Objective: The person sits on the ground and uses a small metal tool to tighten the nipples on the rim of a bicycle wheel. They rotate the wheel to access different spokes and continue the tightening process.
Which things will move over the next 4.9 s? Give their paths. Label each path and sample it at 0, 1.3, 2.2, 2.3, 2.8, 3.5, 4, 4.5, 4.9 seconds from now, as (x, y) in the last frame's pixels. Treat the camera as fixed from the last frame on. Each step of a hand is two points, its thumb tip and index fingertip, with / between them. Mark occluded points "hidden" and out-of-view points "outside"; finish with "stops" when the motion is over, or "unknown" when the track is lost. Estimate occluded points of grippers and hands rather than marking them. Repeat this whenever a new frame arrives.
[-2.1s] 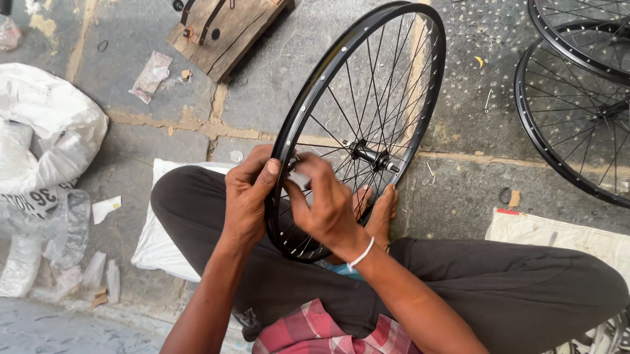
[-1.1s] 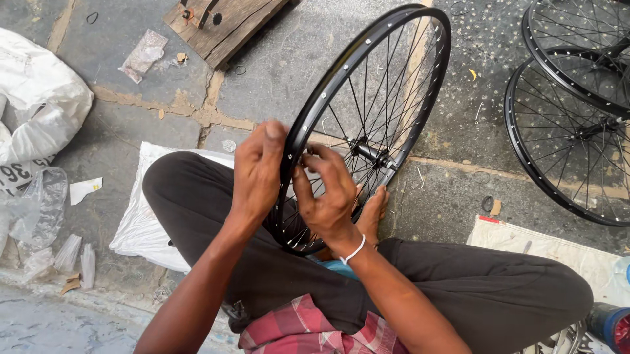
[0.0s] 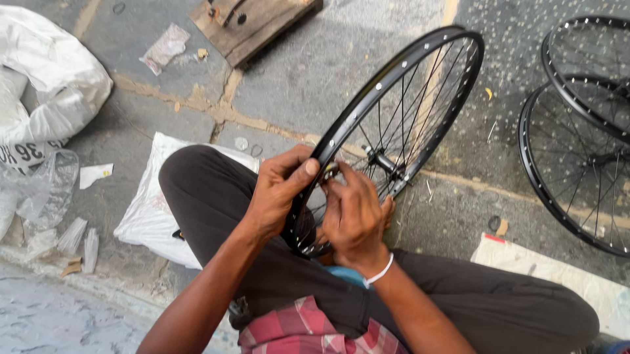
black spoked bicycle wheel: (385, 150) (398, 135) (394, 137) (390, 139) (396, 139) (389, 140) (396, 134) (376, 140) (379, 144)
left hand: (317, 161)/(327, 163) (321, 171)/(314, 181) (311, 166)/(314, 174) (315, 168)/(319, 175) (314, 165)/(317, 164) (306, 167)/(309, 157) (312, 163)/(312, 166) (304, 149)/(303, 170) (302, 151)/(300, 166)
right hand: (328, 176)/(336, 175) (335, 197)/(339, 162) (326, 174)/(334, 166) (322, 174)/(334, 160) (326, 174)/(338, 168) (323, 180)/(338, 160) (317, 172)/(324, 167) (331, 177)/(336, 158) (314, 175)/(319, 160)

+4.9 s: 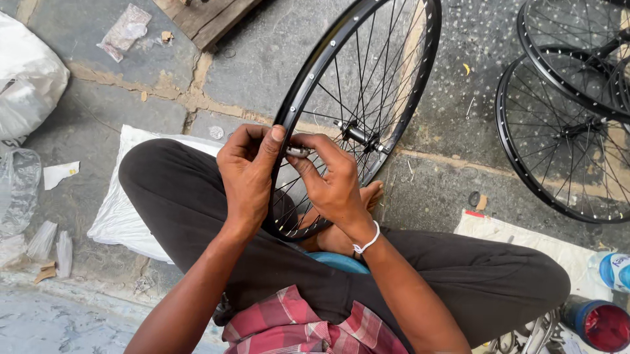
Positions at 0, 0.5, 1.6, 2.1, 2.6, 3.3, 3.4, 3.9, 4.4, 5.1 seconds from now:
small round metal spoke wrench: (297, 151) (302, 153) (288, 154) (292, 156) (296, 162) (297, 150) (298, 156) (307, 154) (320, 136) (292, 150)
left hand: (275, 133)/(275, 149) (270, 140)/(269, 168) (269, 142)/(271, 161) (274, 140)/(279, 151) (276, 143)/(279, 148) (274, 141)/(279, 150) (278, 140)/(284, 147) (289, 150)/(296, 157) (284, 113)/(277, 149) (276, 139)/(278, 145)
right hand: (291, 158)/(295, 141) (304, 154)/(316, 142) (296, 139)/(289, 145) (291, 169)/(287, 155) (303, 160)/(307, 129) (297, 159)/(310, 147) (297, 156)/(308, 152) (292, 165)/(309, 150) (322, 146)/(328, 139) (296, 151)/(292, 130)

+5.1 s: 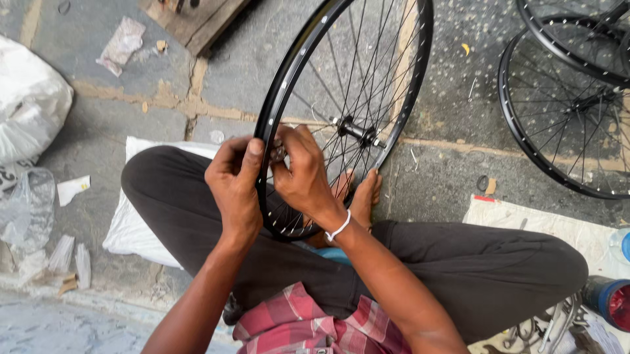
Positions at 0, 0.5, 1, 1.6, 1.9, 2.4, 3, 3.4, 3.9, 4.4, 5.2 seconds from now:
small round metal spoke wrench: (279, 150) (279, 150) (291, 148) (286, 154) (299, 136) (279, 154) (283, 151) (287, 143) (291, 149) (279, 148) (298, 151)
left hand: (257, 142)/(261, 147) (264, 140)/(273, 137) (268, 140)/(275, 139) (252, 127)/(266, 138) (260, 137)/(265, 158) (266, 145)/(275, 145) (265, 143)/(278, 147) (265, 143)/(273, 157) (261, 130)/(272, 150) (257, 146)/(261, 153) (276, 156)/(281, 147)
right hand: (283, 152)/(276, 130) (279, 154)/(284, 148) (284, 149)/(297, 142) (278, 169)/(287, 154) (294, 146)/(301, 121) (280, 158)/(284, 143) (283, 174)/(285, 156) (287, 157)/(292, 130) (281, 160)/(291, 141) (281, 177)/(277, 137) (282, 158)/(302, 148)

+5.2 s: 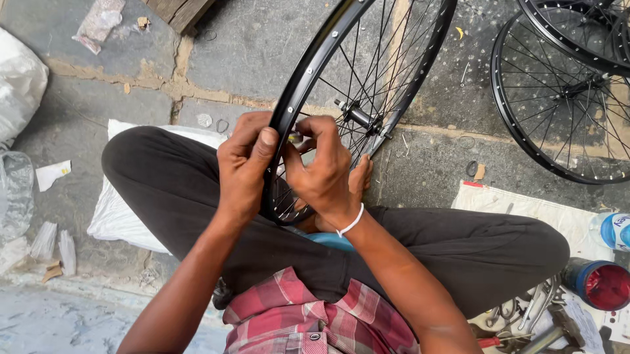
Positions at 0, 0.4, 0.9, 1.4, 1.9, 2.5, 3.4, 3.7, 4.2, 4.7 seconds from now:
black spoked bicycle wheel: (359, 102) (359, 105) (363, 90) (346, 93) (336, 105) (340, 101) (342, 95) (334, 95) (349, 102) (344, 99)
small round metal spoke wrench: (294, 139) (297, 149) (298, 135) (309, 133) (273, 140) (277, 139) (281, 132) (288, 132) (294, 122) (281, 121)
left hand: (272, 143)/(277, 134) (274, 133)/(278, 132) (272, 124)/(278, 129) (261, 120)/(257, 148) (255, 126)/(269, 136) (259, 129)/(273, 138) (262, 123)/(264, 124) (255, 120)/(263, 125) (254, 118)/(253, 131) (260, 117)/(267, 120)
right hand: (277, 146)/(298, 136) (286, 141)/(303, 135) (286, 143)/(297, 124) (304, 142)/(310, 119) (267, 148)/(280, 119) (269, 154)/(279, 135) (283, 139)/(292, 127) (292, 133)/(301, 120) (292, 134)/(294, 109) (274, 153)/(283, 126)

